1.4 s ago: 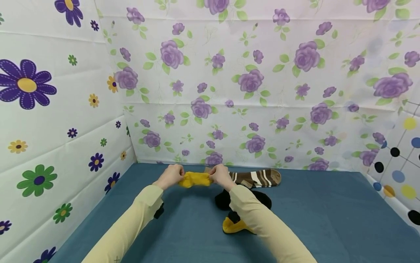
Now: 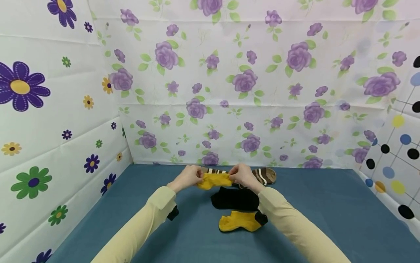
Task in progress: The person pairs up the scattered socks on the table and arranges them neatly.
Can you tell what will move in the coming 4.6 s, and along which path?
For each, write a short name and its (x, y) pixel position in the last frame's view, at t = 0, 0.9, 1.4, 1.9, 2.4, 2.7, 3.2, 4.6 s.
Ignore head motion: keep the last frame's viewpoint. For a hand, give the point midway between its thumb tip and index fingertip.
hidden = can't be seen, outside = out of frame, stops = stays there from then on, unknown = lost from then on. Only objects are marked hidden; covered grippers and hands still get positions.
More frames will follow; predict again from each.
yellow ankle sock: (216, 180) (231, 190) (237, 198) (241, 207) (243, 215) (242, 216) (242, 217) (241, 220)
left hand: (201, 179) (215, 188) (221, 197) (224, 206) (224, 215) (225, 212) (230, 208) (230, 215)
right hand: (226, 176) (241, 184) (248, 192) (251, 199) (253, 207) (254, 208) (245, 207) (244, 221)

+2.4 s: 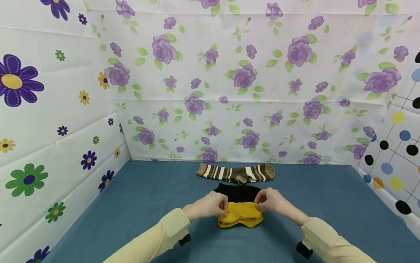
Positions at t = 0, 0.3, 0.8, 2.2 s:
left hand: (223, 211) (224, 209) (229, 205) (229, 212)
right hand: (252, 204) (253, 205) (244, 203) (243, 217)

